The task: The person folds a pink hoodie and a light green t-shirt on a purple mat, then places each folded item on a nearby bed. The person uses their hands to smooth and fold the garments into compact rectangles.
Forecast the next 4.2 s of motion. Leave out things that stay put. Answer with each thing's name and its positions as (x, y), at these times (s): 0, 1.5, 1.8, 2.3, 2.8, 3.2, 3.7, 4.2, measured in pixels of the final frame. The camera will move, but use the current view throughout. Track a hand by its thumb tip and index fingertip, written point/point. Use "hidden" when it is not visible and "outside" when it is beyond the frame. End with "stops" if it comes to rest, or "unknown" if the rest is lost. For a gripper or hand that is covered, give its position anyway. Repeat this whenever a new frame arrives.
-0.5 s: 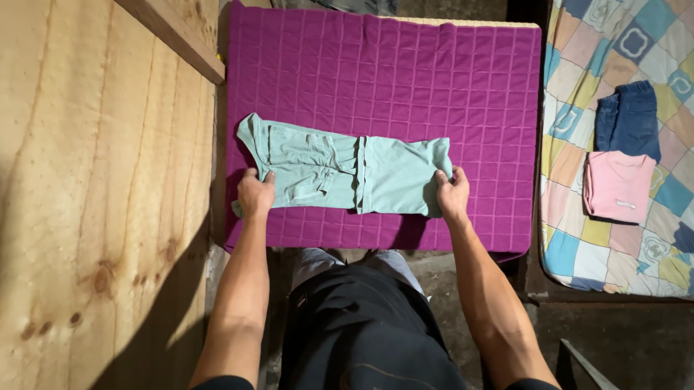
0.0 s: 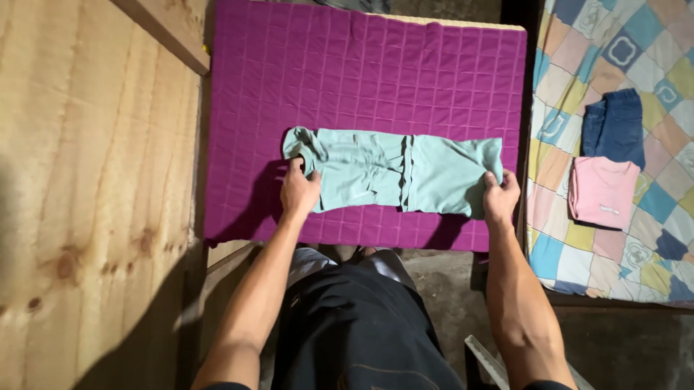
light green t-shirt: (396, 171) (333, 169) (334, 171) (363, 164) (381, 95) (372, 163) (374, 179) (372, 193)
left hand: (319, 170)/(304, 161) (298, 174)/(295, 162) (296, 164)/(278, 144) (342, 129)/(364, 113) (347, 148)/(361, 142) (351, 215)/(345, 209) (353, 168)/(349, 171) (355, 186)/(350, 189)
right hand: (488, 172)/(494, 170) (344, 168)/(348, 159) (365, 174)/(388, 166) (372, 159)/(367, 117) (398, 149)/(396, 151) (384, 219)/(384, 212) (396, 179)/(395, 175) (392, 186)/(395, 183)

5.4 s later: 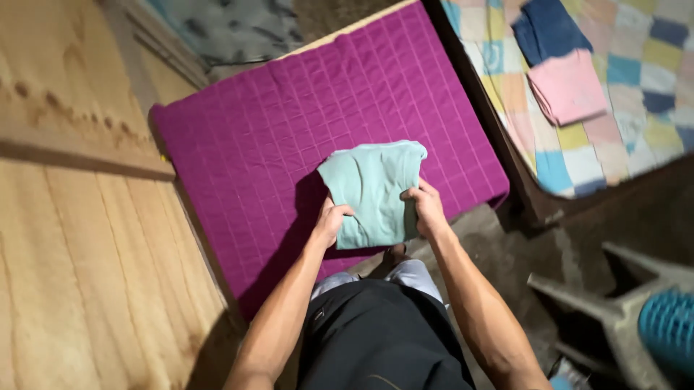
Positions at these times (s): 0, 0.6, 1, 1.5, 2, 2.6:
light green t-shirt: (374, 195) (413, 219) (480, 223) (567, 209) (608, 175) (629, 141)
left hand: (350, 211)/(347, 187) (382, 230)/(390, 198) (447, 227)/(453, 200) (541, 214)/(543, 195) (586, 179)/(585, 158) (609, 141)/(592, 128)
right hand: (404, 196)/(399, 180) (446, 240)/(448, 221) (513, 247)/(512, 227) (606, 230)/(603, 208) (644, 184)/(639, 164) (668, 128)/(661, 113)

